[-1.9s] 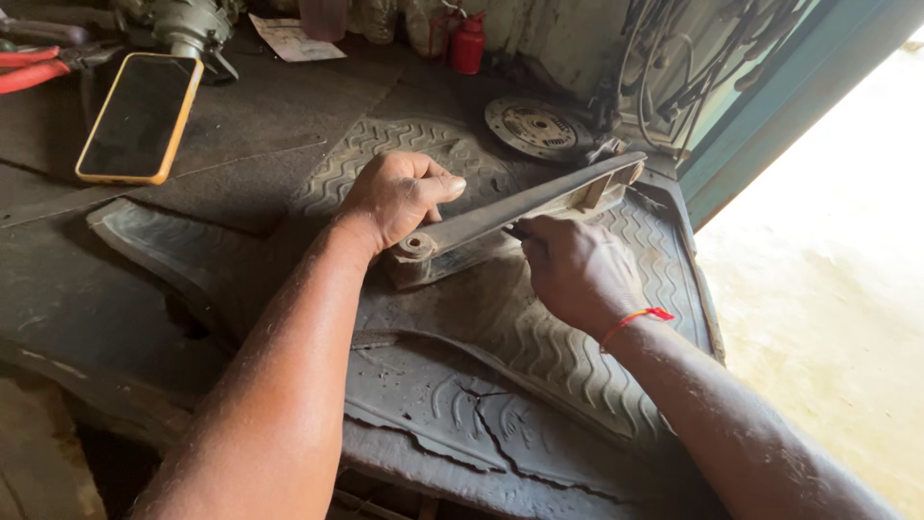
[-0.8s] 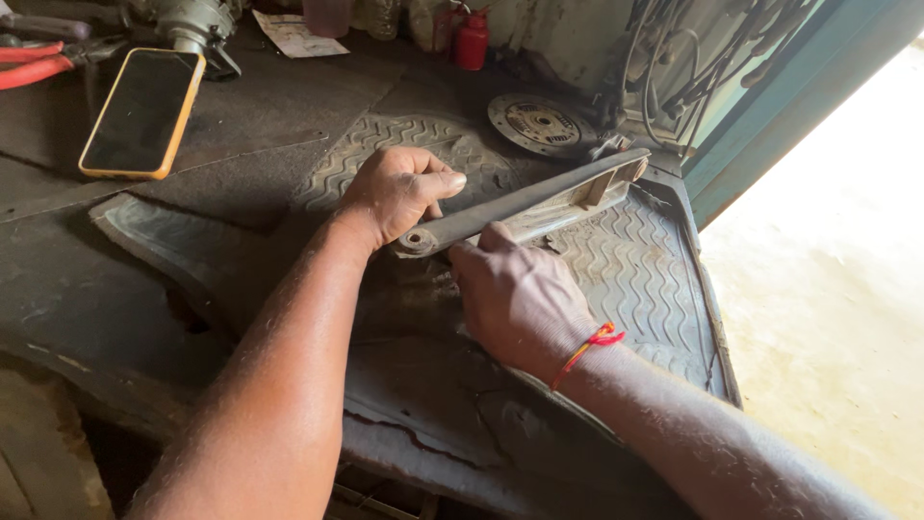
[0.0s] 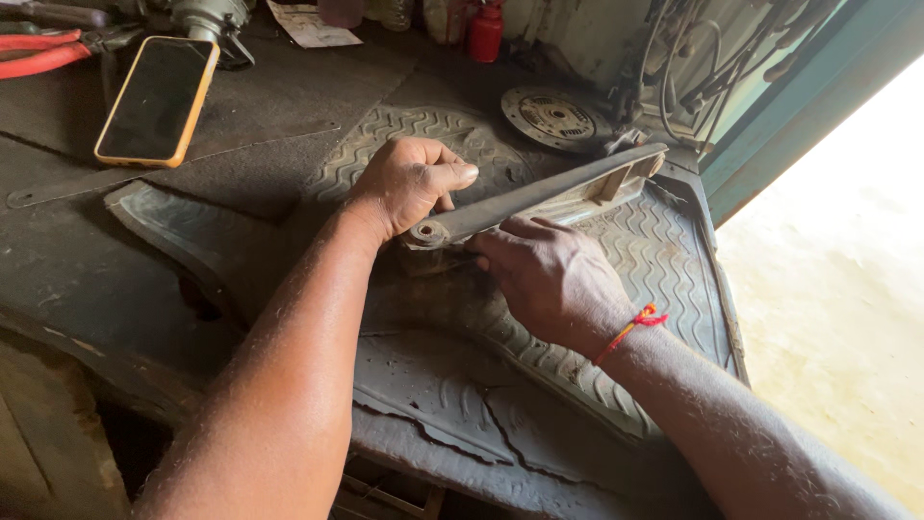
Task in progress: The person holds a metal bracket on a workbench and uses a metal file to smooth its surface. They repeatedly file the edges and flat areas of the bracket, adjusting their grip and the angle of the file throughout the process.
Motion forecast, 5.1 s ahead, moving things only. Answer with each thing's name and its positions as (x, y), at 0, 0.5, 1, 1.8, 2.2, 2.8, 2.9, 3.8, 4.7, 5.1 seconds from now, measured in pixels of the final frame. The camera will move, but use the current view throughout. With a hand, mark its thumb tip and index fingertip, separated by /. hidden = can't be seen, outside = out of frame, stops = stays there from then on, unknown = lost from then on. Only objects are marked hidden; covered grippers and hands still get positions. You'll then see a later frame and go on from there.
thin flat metal file: (471, 253) hidden hidden (538, 233) (521, 232) (548, 222) (553, 220) (595, 205) (583, 204) (574, 212)
right hand: (486, 266)/(483, 250) (523, 258)/(513, 251) (526, 255)/(517, 244) (547, 242)/(541, 237) (532, 240)/(523, 233) (565, 227)/(558, 219) (570, 220)/(565, 213) (605, 205)/(599, 198) (596, 209)/(593, 203) (531, 253)/(528, 243)

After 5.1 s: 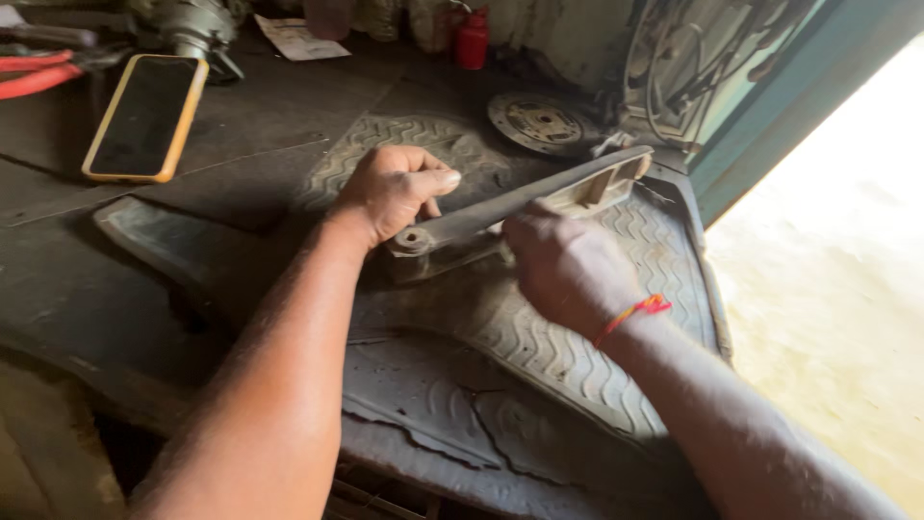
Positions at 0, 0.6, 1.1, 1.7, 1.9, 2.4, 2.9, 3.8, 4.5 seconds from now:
long grey metal bracket: (520, 207) (531, 211) (525, 187) (522, 201) (515, 195) (525, 201) (533, 202) (525, 195) (518, 202)
thin flat metal file: (564, 215) (549, 228) (615, 174) (549, 201) (520, 208) (497, 216) (457, 233) (477, 227) (517, 208)
left hand: (453, 175)/(449, 186) (484, 279)/(482, 203) (448, 203)/(445, 191) (457, 200)/(446, 192) (457, 199)/(448, 192) (452, 201)/(452, 192) (449, 189)/(451, 189) (431, 168)/(424, 182) (428, 167)/(420, 183)
right hand: (522, 255)/(519, 246) (551, 236)/(550, 220) (603, 189)/(623, 175) (537, 199)/(544, 189) (509, 211)/(517, 199) (492, 218)/(495, 209) (463, 249)/(454, 243) (480, 226)/(480, 220) (520, 202)/(530, 185)

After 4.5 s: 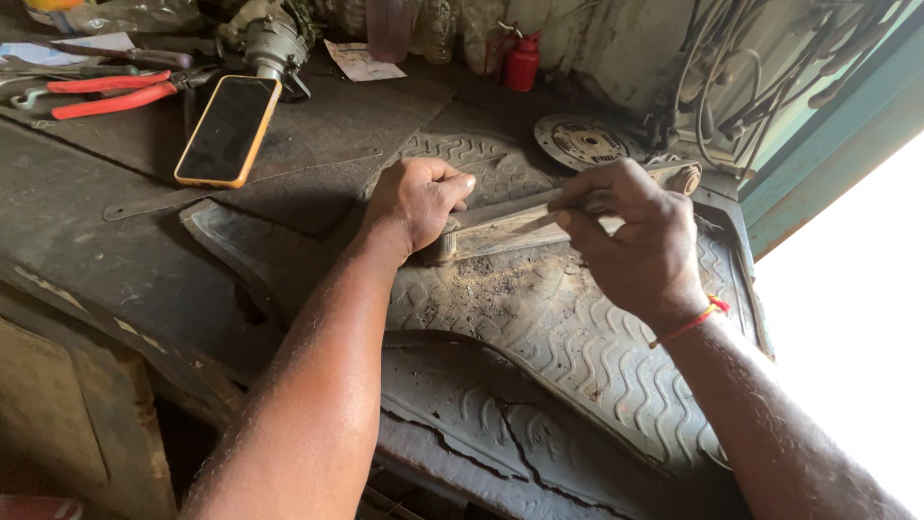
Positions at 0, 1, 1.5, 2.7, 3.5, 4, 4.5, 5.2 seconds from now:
thin flat metal file: (557, 218) (607, 216) (601, 209) (594, 227) (573, 252) stops
right hand: (560, 213)/(570, 196) (569, 221)/(592, 217) (566, 216)/(590, 213) (560, 223)/(571, 217) (553, 252)/(549, 240) (552, 256)/(544, 243) (548, 253)/(539, 241) (549, 255)/(546, 246)

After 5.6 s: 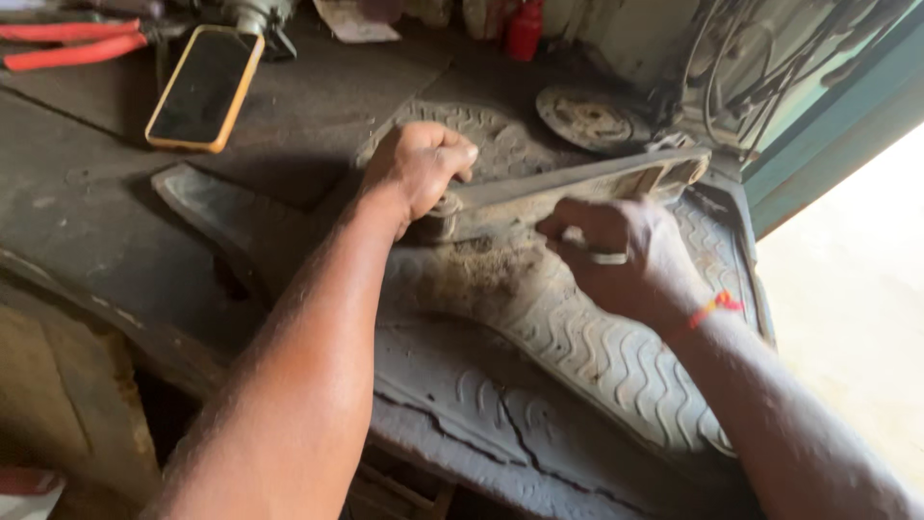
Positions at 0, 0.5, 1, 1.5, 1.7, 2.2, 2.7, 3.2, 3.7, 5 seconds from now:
thin flat metal file: (577, 250) (563, 233) (567, 239) (557, 239) (558, 231) (561, 246) (546, 239) (553, 237) (548, 246) (549, 249)
right hand: (554, 243)/(548, 233) (544, 233)/(538, 219) (540, 234)/(538, 222) (539, 237)/(530, 224) (533, 233)/(533, 218) (542, 245)/(537, 234) (530, 241)/(525, 226) (528, 234)/(521, 221) (526, 243)/(520, 232) (527, 247)/(519, 235)

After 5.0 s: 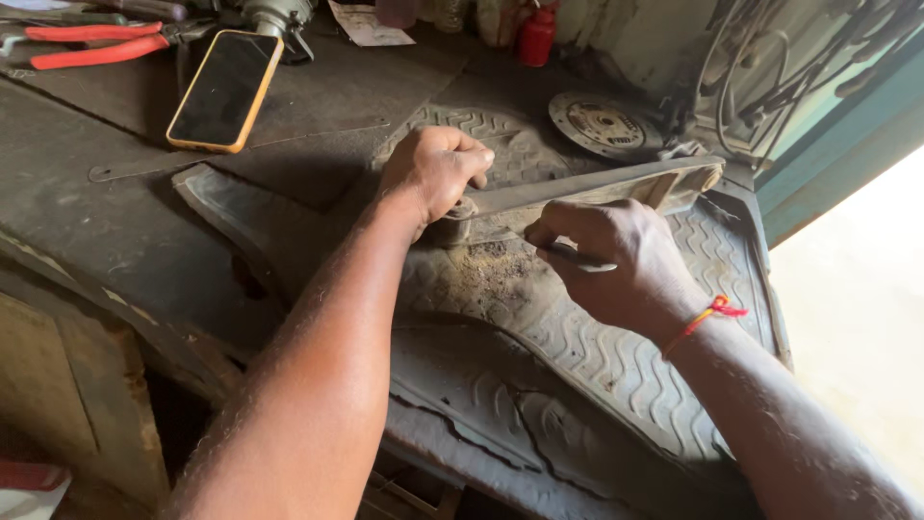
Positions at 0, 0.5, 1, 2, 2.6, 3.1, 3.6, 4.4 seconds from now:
thin flat metal file: (567, 254) (610, 250) (609, 243) (603, 237) (600, 231) (597, 227) (605, 232) (597, 231)
right hand: (545, 251)/(538, 240) (576, 242)/(575, 230) (581, 243)/(580, 230) (579, 237)/(578, 224) (582, 234)/(581, 222) (571, 223)/(572, 212) (580, 234)/(582, 223) (568, 230)/(569, 219)

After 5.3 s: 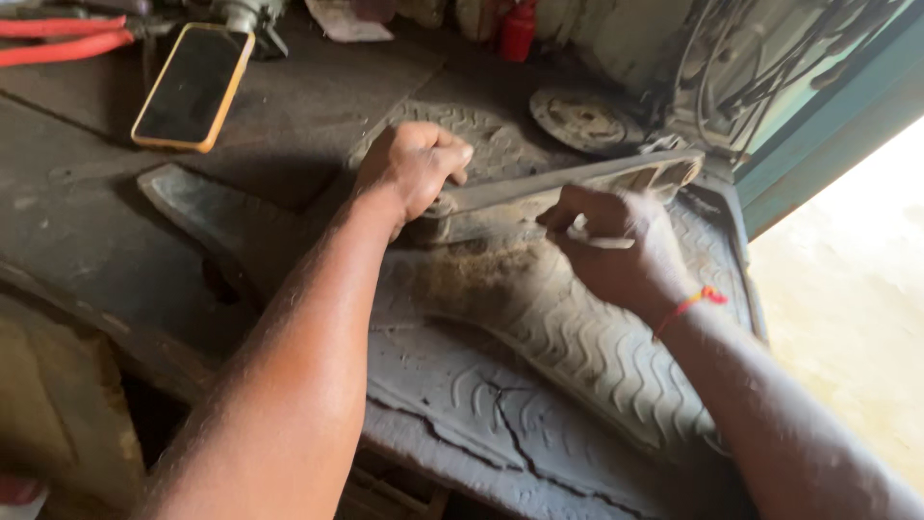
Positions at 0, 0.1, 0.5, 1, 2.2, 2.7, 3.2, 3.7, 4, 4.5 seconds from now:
thin flat metal file: (585, 238) (571, 226) (568, 233) (568, 236) (581, 219) (584, 275) (582, 277) (570, 288) (534, 309) (560, 288)
right hand: (556, 237)/(552, 225) (540, 222)/(543, 207) (539, 229)/(542, 215) (539, 228)/(541, 223) (557, 230)/(559, 223) (563, 250)/(557, 236) (553, 229)/(555, 219) (537, 235)/(531, 218) (500, 265)/(495, 243) (532, 240)/(525, 223)

